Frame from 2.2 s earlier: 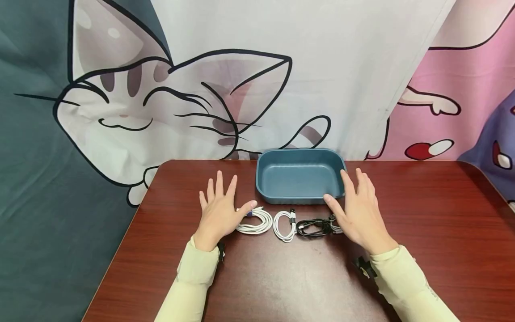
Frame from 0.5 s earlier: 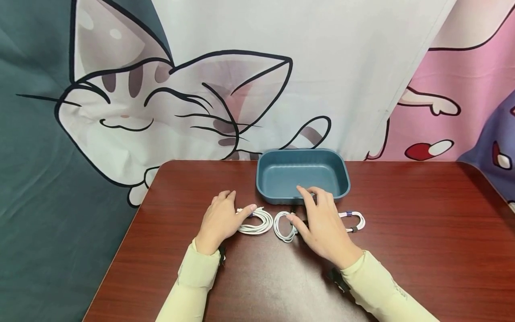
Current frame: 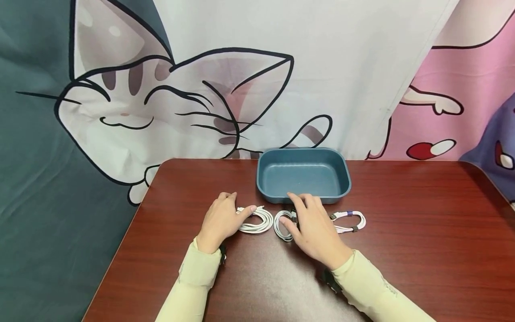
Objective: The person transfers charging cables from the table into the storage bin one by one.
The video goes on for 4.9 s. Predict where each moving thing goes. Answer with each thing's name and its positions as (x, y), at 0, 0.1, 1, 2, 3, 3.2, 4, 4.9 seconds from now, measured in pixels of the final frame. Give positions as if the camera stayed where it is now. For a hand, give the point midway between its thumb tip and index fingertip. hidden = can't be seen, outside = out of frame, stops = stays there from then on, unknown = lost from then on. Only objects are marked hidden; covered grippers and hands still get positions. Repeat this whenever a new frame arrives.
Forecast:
left hand: (243, 201) (243, 201) (244, 206) (244, 212) (236, 219) stops
right hand: (284, 207) (282, 208) (268, 211) (259, 214) stops

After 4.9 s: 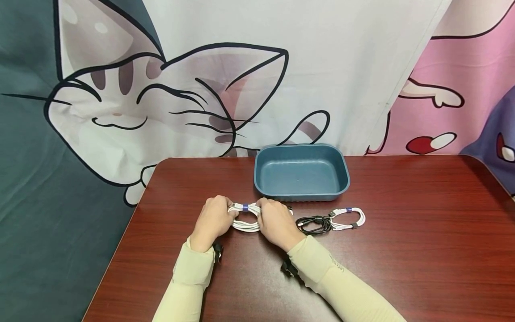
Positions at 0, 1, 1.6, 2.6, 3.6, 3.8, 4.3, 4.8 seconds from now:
thick white cable coil with blue strap: (246, 217) (242, 216) (241, 215) (239, 212) (239, 210) stops
left hand: (233, 215) (230, 210) (229, 209) (226, 205) (225, 202) (225, 202) stops
right hand: (258, 211) (252, 208) (251, 207) (249, 205) (249, 202) (249, 201) stops

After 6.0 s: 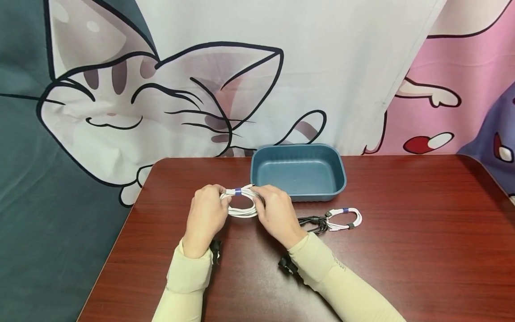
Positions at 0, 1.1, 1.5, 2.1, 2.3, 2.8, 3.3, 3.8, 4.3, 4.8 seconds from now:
thick white cable coil with blue strap: (241, 202) (248, 195) (251, 193) (255, 190) (256, 189) (260, 187) (264, 184) (268, 181) (271, 179) (273, 178)
left hand: (226, 196) (234, 189) (236, 186) (241, 184) (243, 182) (246, 181) (250, 177) (254, 174) (257, 172) (259, 170)
right hand: (252, 193) (260, 185) (262, 183) (266, 180) (267, 179) (271, 176) (275, 174) (279, 171) (283, 169) (285, 168)

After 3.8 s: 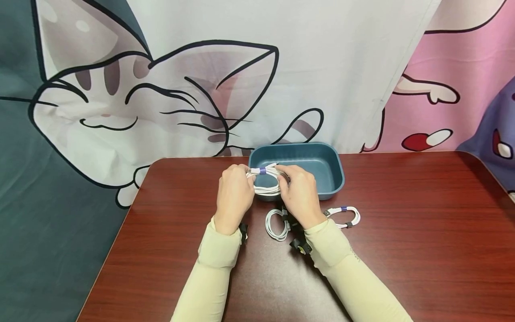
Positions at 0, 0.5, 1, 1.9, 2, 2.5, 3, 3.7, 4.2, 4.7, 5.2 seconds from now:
thick white cable coil with blue strap: (265, 181) (268, 179) (271, 177) (273, 178) (273, 178) (274, 178) (276, 179) (277, 181) stops
left hand: (250, 174) (254, 171) (256, 170) (259, 171) (259, 171) (260, 172) (262, 171) (262, 174) (265, 172) stops
right hand: (276, 171) (280, 169) (282, 167) (284, 169) (284, 169) (285, 169) (288, 171) (289, 173) (290, 176) (288, 179) (289, 182)

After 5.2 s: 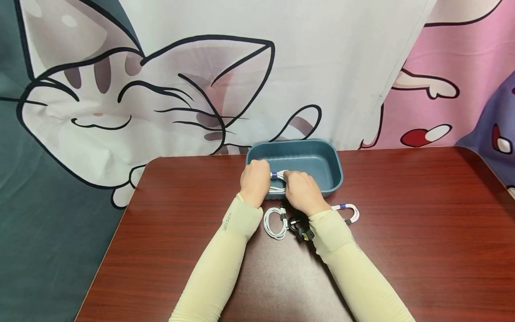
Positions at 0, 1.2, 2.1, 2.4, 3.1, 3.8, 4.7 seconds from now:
left hand: (264, 170) (266, 171) (267, 168) (266, 171) (262, 183) (264, 198) (268, 207)
right hand: (287, 180) (280, 175) (278, 172) (278, 173) (278, 183) (278, 203) (276, 227)

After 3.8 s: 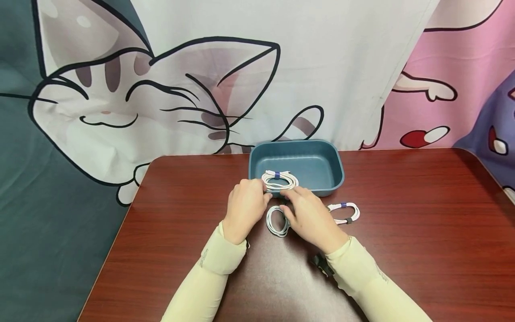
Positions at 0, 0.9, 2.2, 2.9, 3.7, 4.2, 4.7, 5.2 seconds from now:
left hand: (267, 196) (272, 204) (270, 205) (267, 212) (262, 213) stops
right hand: (281, 201) (279, 224) (282, 238) (284, 234) (288, 229) stops

